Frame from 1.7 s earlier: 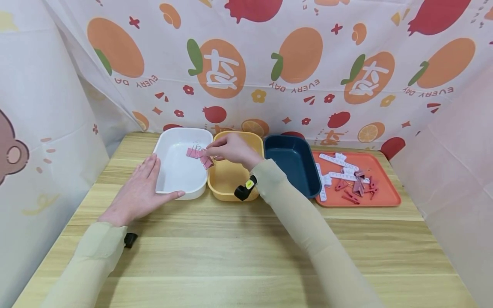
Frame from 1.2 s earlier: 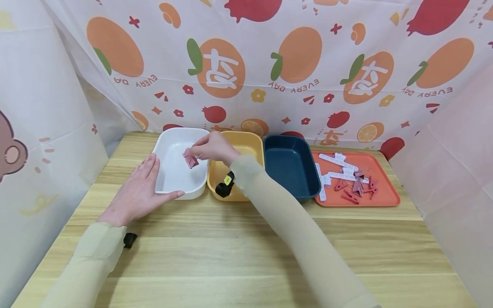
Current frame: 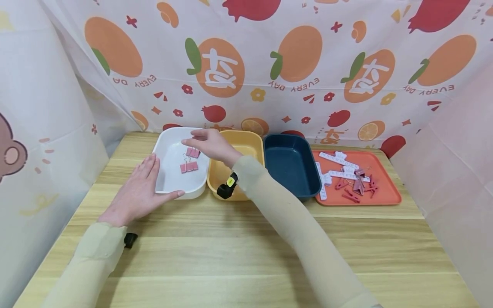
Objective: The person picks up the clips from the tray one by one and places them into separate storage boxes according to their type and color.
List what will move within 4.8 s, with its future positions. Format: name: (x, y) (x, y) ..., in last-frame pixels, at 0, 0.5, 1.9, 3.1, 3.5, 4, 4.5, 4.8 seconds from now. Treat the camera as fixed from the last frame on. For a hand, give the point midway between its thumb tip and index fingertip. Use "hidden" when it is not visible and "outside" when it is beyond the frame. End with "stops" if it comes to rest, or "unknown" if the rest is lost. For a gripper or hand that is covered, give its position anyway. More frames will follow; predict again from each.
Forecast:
right hand: (173, 137) (179, 134) (206, 131) (220, 126) (227, 122) (241, 121) (255, 120) (263, 120)

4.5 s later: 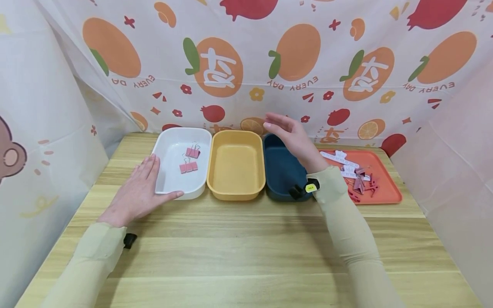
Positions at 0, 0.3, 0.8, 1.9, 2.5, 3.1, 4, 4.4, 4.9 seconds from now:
right hand: (253, 119) (262, 119) (276, 119) (310, 124) (331, 130) (344, 135) (355, 148) (356, 155) (357, 165)

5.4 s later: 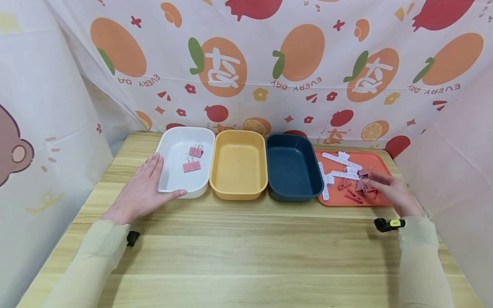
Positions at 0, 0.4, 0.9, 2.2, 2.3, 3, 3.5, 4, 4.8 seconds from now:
pink binder clip: (361, 186) (361, 186) (361, 184) (361, 182) (360, 181) (358, 177) (355, 174) (354, 173) (346, 171)
right hand: (356, 175) (353, 180) (351, 183) (351, 180) (351, 179) (348, 175) (345, 173) (344, 172) (336, 167)

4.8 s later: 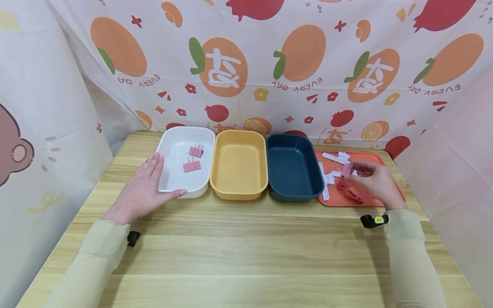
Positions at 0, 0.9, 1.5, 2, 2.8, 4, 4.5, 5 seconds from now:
pink binder clip: (347, 171) (337, 167) (329, 164) (319, 163) (294, 167) (257, 172) (235, 173) (216, 166)
right hand: (336, 168) (327, 164) (319, 161) (308, 162) (283, 165) (245, 170) (221, 172) (202, 164)

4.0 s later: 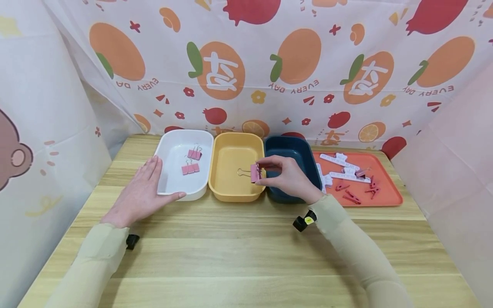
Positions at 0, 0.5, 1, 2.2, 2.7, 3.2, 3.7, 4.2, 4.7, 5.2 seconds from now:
pink binder clip: (255, 174) (234, 175) (214, 168) (190, 144) (187, 149) (199, 156) stops
right hand: (243, 172) (220, 174) (200, 166) (176, 142) (167, 137) (168, 134) (172, 134) (182, 133) (199, 131) (217, 129)

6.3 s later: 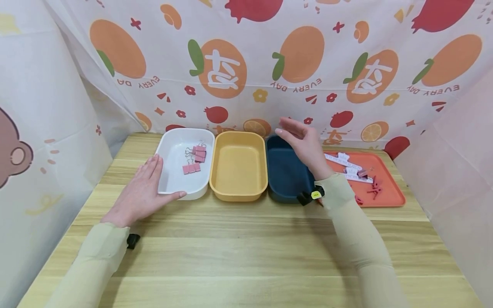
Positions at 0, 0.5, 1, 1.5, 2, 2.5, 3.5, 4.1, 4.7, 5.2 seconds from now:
right hand: (267, 124) (297, 121) (331, 124) (351, 131) (360, 143) (364, 155) (353, 167) (349, 171) (348, 173) (349, 170)

